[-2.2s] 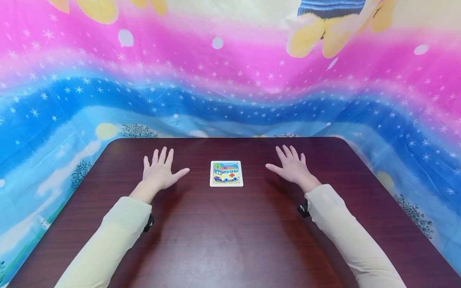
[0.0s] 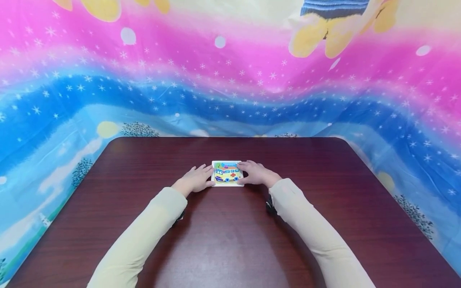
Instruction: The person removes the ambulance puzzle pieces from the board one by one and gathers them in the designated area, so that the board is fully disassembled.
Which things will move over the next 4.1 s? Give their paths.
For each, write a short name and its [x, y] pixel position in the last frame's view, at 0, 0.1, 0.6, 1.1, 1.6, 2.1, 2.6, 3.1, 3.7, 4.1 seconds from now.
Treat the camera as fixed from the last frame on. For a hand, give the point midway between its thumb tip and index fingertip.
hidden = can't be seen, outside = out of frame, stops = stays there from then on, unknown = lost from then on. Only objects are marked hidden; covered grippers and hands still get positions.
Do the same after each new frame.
square wooden puzzle board: [228, 174] [228, 174] [230, 182] [231, 194] [232, 200] stops
green corner puzzle piece: [220, 166] [220, 167] [222, 174] [222, 184] [222, 190] stops
blue and red edge puzzle piece: [228, 166] [228, 167] [229, 174] [231, 184] [232, 190] stops
blue corner puzzle piece: [235, 166] [235, 167] [237, 174] [238, 184] [240, 190] stops
ambulance windshield puzzle piece: [219, 173] [220, 174] [221, 182] [222, 192] [222, 199] stops
yellow ambulance window puzzle piece: [228, 173] [228, 174] [230, 182] [231, 193] [232, 199] stops
left hand: [217, 177] [217, 178] [219, 188] [218, 199] unknown
right hand: [239, 174] [239, 175] [242, 183] unknown

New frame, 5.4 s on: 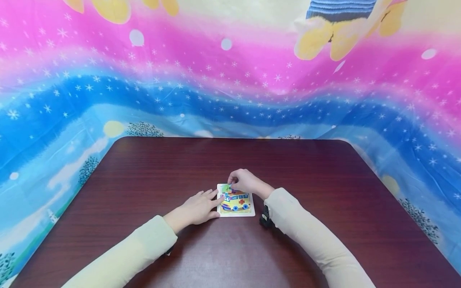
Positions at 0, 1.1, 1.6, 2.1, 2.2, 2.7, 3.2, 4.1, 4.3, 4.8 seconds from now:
green corner puzzle piece: [226, 188] [262, 187] stops
right hand: [232, 187] [267, 185] [267, 185] [267, 186] [266, 184] [250, 183] [235, 191] stops

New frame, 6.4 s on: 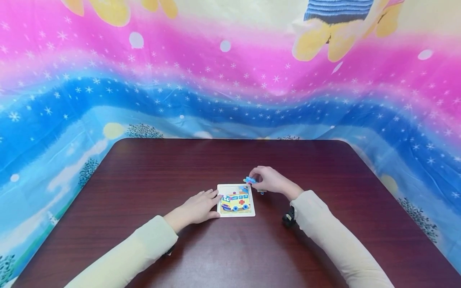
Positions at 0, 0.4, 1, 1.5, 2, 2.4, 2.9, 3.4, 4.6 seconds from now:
blue and red edge puzzle piece: [250, 181] [265, 182] [274, 187] stops
right hand: [253, 183] [269, 184] [277, 189] [277, 189] [277, 188] [269, 181] [249, 191] [243, 198] [244, 192]

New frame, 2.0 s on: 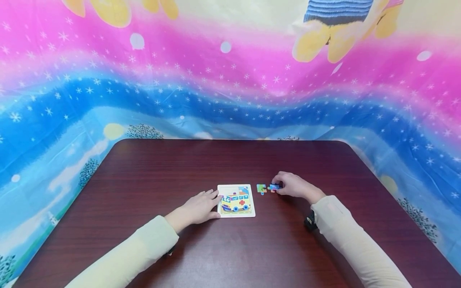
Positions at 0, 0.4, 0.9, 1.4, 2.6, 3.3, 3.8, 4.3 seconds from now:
blue corner puzzle piece: [244, 190] [244, 190] [244, 190] [244, 190] [245, 189] [246, 187] [256, 181] [271, 181]
right hand: [277, 189] [269, 181] [249, 192] [243, 198] [244, 193] [246, 190] [258, 184] [275, 183]

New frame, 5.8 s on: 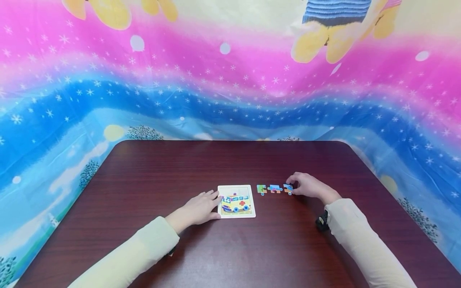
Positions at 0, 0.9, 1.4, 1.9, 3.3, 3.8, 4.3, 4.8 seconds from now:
ambulance windshield puzzle piece: [226, 200] [226, 200] [226, 200] [226, 200] [227, 199] [232, 197] [254, 197] [264, 201]
right hand: [292, 189] [244, 191] [230, 202] [229, 205] [232, 199] [236, 196] [258, 196] [270, 201]

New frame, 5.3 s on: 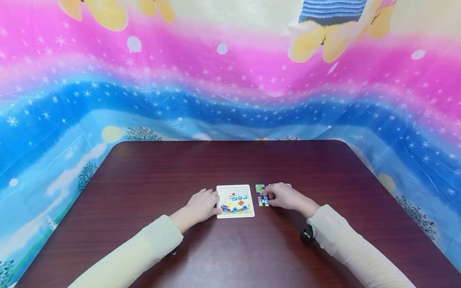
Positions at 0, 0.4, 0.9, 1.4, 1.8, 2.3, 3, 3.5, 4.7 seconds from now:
yellow ambulance window puzzle piece: [235, 200] [235, 200] [235, 200] [235, 200] [235, 200] [235, 199] [235, 198] [236, 197] [272, 199]
right hand: [269, 201] [267, 200] [250, 195] [238, 199] [236, 203] [236, 202] [237, 197] [239, 195] [277, 193]

